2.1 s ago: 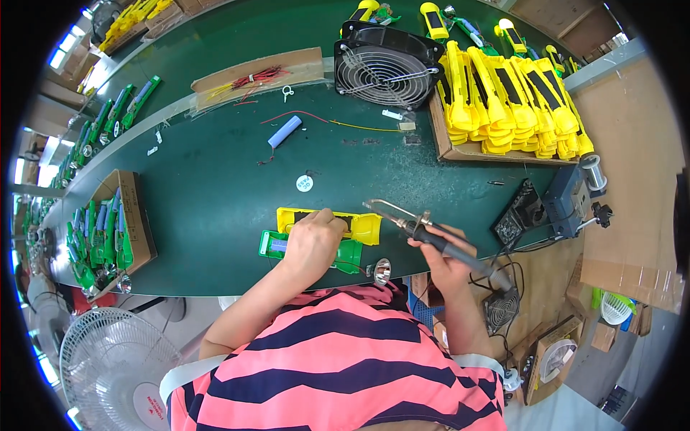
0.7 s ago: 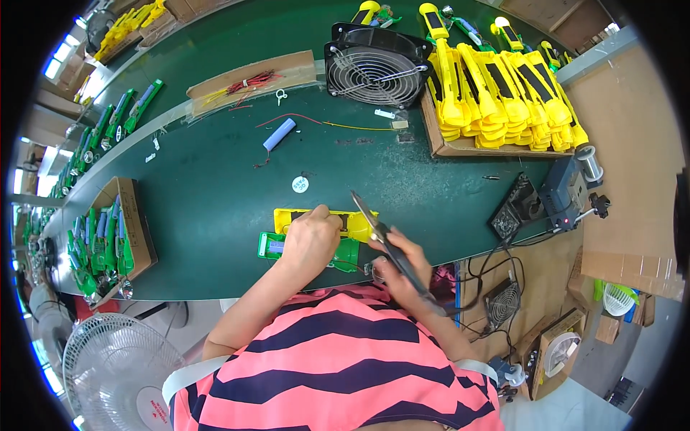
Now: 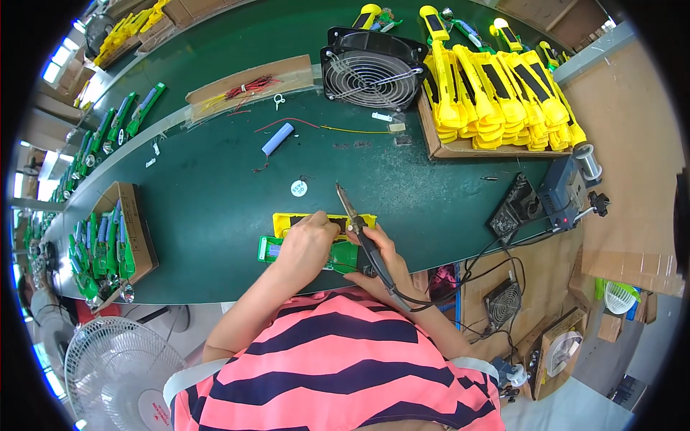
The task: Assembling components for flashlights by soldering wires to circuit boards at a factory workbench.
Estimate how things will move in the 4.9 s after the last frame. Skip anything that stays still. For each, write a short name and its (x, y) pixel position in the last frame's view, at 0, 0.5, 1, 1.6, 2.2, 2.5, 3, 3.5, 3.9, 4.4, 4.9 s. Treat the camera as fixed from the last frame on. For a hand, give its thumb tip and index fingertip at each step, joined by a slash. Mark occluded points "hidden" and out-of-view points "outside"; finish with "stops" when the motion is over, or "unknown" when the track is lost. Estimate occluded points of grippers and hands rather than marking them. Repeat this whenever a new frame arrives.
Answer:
soldering iron: (365, 241) (379, 222) (410, 271) (407, 267) (417, 267) (412, 267) (413, 268) (416, 266) (412, 264) stops
yellow flashlight shell with solar panel: (326, 226) (330, 206) stops
green flashlight shell with battery and circuit board: (308, 253) (320, 237) stops
left hand: (325, 238)/(332, 232) (325, 246)/(320, 241) (328, 249)/(327, 243) (326, 246)/(322, 244) (325, 244)/(324, 239) (304, 255)/(305, 244) (321, 264)/(330, 254) (326, 268)/(336, 250) (326, 266)/(335, 252) stops
right hand: (348, 278)/(362, 229) (362, 254)/(371, 206) (391, 272)/(392, 265) (388, 267)/(393, 254) (399, 265)/(403, 253) (398, 267)/(402, 255) (396, 270)/(401, 256) (400, 266)/(406, 253) (396, 266)/(400, 253) (403, 263)/(409, 249) (399, 263)/(403, 251)

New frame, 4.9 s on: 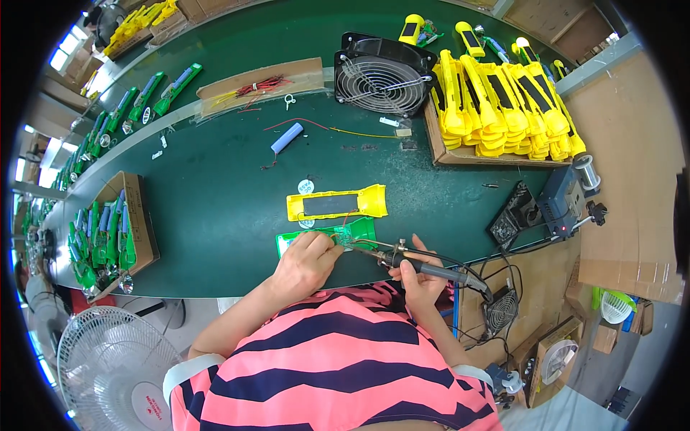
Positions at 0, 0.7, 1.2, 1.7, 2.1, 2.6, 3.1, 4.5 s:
soldering iron: (413, 263) (424, 260) (454, 255) (483, 236) (567, 178) (566, 158) (582, 156) (418, 227)
yellow flashlight shell with solar panel: (336, 204) (336, 204) (336, 204) (333, 219) (298, 11) (325, 22) stops
green flashlight shell with battery and circuit board: (327, 237) (327, 237) (328, 239) (339, 235) (310, 26) (331, 33) stops
yellow flashlight shell with solar panel: hidden hidden hidden hidden hidden (550, 90) (551, 96) (375, 195)
green flashlight shell with battery and circuit board: hidden hidden hidden hidden hidden (128, 228) (136, 225) (307, 249)
left hand: (330, 260)/(338, 251) (331, 259)/(339, 250) (294, 201)/(297, 180) (308, 252)/(298, 239) (279, 50)/(265, 34) (250, 84)/(239, 79) (137, 213)/(131, 215) (284, 263)/(269, 255)
right hand: (399, 264)/(404, 252) (413, 259)/(419, 247) (439, 253)/(446, 241) (475, 232)/(482, 221) (557, 158)/(563, 147) (553, 125)/(558, 110) (556, 129)/(558, 113) (406, 226)/(413, 208)

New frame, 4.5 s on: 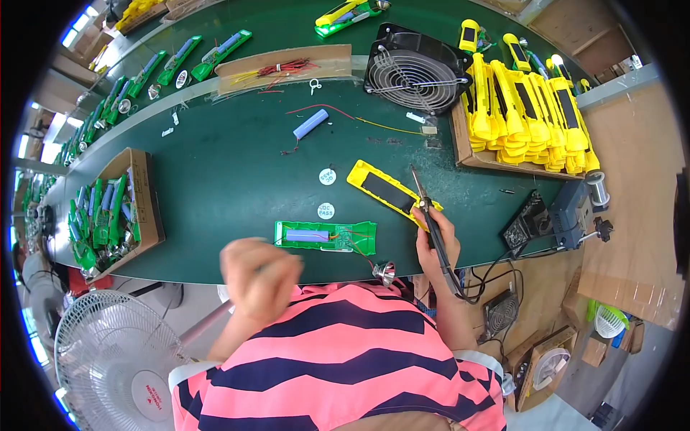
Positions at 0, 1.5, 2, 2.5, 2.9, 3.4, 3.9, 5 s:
soldering iron: (433, 230) (401, 222) (398, 222) (404, 219) (421, 245) (420, 237) (414, 226) (425, 226)
yellow flashlight shell with solar panel: (392, 194) (342, 222) (341, 223) (344, 220) (362, 224) (361, 225) (352, 219) (339, 219)
left hand: (301, 261)/(289, 254) (314, 219)/(315, 221) (316, 222)/(315, 224) (319, 217)/(315, 220) (321, 218)/(315, 221) (323, 221)/(319, 220) (353, 245)/(361, 234) (344, 225)/(345, 224)
right hand: (421, 227)/(431, 210) (390, 220)/(388, 216) (385, 221)/(384, 217) (392, 218)/(390, 213) (403, 245)/(411, 230) (399, 247)/(415, 220) (395, 242)/(408, 214) (414, 227)/(415, 219)

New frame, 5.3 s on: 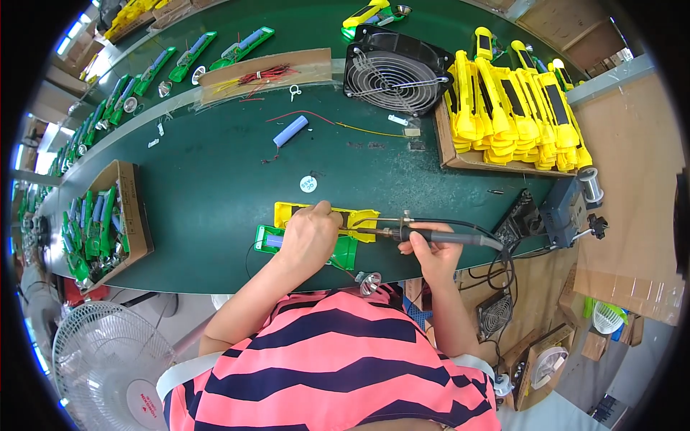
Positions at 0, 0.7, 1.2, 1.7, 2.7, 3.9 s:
soldering iron: (420, 234) (365, 239) (376, 222) (408, 274) (400, 272) (408, 274)
yellow flashlight shell with solar panel: (327, 221) (327, 219) (333, 206) stops
green flashlight shell with battery and circuit board: (306, 246) (306, 246) (315, 237) stops
left hand: (332, 225)/(334, 225) (334, 226)/(332, 224) (324, 244)/(328, 236) (323, 243)/(321, 239) (322, 243)/(318, 241) (262, 253)/(258, 249)
right hand: (410, 236)/(412, 226) (347, 270)/(363, 221) (361, 255)/(370, 210) (394, 273)/(395, 264) (382, 271)/(389, 256) (391, 271)/(395, 260)

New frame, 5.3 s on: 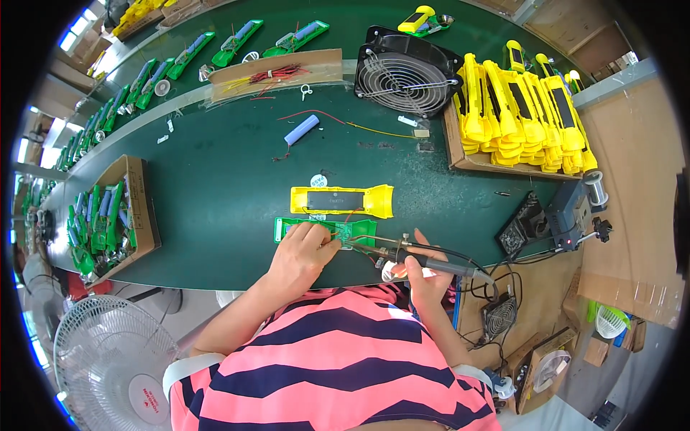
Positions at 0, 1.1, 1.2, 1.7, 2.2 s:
soldering iron: (416, 259) (489, 249) (496, 241) (484, 240) (475, 233)
yellow flashlight shell with solar panel: (342, 200) (336, 232) (339, 209) (221, 10) (223, 35)
green flashlight shell with battery and circuit board: (326, 233) (333, 239) (338, 226) (230, 15) (235, 29)
left hand: (325, 257)/(335, 242) (307, 254)/(297, 235) (305, 236)/(294, 226) (218, 33)/(205, 28) (273, 34)/(261, 31)
right hand: (406, 259)/(409, 248) (477, 241)/(483, 232) (484, 234)/(489, 226) (475, 234)/(480, 228) (467, 229)/(473, 223)

